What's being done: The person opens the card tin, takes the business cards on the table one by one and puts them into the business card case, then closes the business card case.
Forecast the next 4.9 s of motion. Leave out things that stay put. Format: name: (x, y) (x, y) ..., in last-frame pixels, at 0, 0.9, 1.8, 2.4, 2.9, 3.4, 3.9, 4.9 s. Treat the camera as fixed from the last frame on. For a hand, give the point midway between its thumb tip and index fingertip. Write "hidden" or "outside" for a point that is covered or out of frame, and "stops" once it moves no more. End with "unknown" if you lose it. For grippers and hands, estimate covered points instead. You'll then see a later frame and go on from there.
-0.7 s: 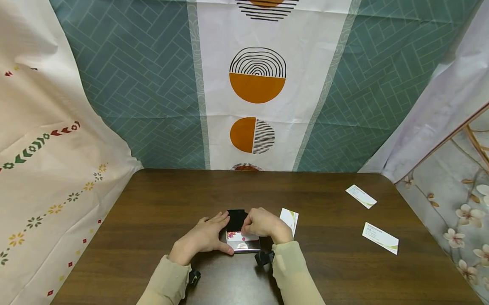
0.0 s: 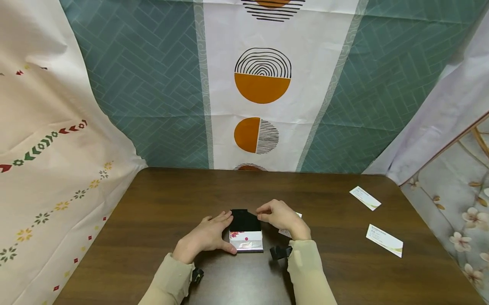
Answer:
white business card with yellow stripe: (384, 241) (384, 241) (386, 242) (387, 242) (381, 234) (347, 217) (302, 217) (246, 221)
right hand: (255, 216) (337, 211) unknown

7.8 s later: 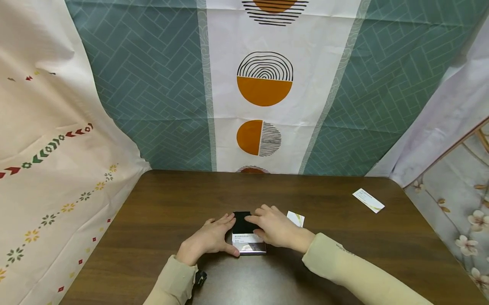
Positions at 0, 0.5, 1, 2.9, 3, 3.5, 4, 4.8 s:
white business card with yellow stripe: (368, 201) (368, 201) hidden hidden (369, 202) (365, 201) (349, 195) (299, 197)
right hand: (248, 226) (279, 196) (317, 178) unknown

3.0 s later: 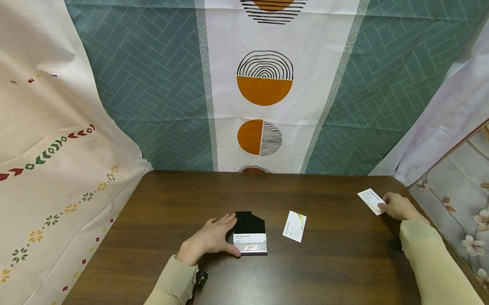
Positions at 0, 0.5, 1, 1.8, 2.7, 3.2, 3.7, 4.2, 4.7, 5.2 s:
white business card with yellow stripe: (372, 202) (368, 201) (352, 195) (300, 197) (257, 213) (249, 225) (250, 234) stops
right hand: (382, 205) (376, 201) (358, 194) (304, 196) (261, 212) (252, 222) (252, 229) (253, 234) (252, 238) (260, 224)

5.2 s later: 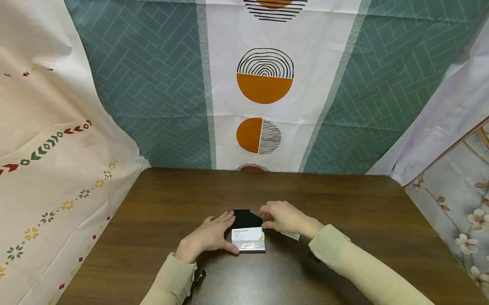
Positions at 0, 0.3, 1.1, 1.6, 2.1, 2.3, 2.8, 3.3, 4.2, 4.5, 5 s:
white business card with yellow stripe: (293, 236) (293, 236) (293, 225) (296, 225) (299, 227) (301, 226) (304, 227) (293, 220) (248, 225) (248, 230) (248, 233)
right hand: (259, 222) (276, 216) (290, 225) (292, 226) (295, 227) (297, 226) (298, 225) (289, 215) (244, 218) (242, 222) (243, 228)

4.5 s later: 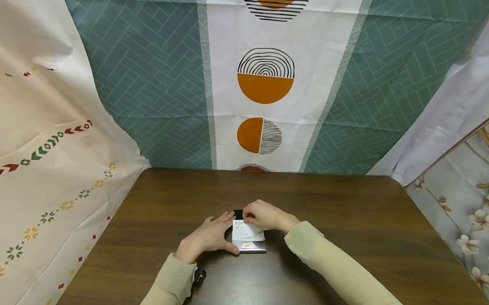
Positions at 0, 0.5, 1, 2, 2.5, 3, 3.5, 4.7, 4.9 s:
right hand: (242, 222) (243, 228) (242, 231) (244, 235) (249, 228) (256, 217) (258, 217) (259, 223) (258, 226)

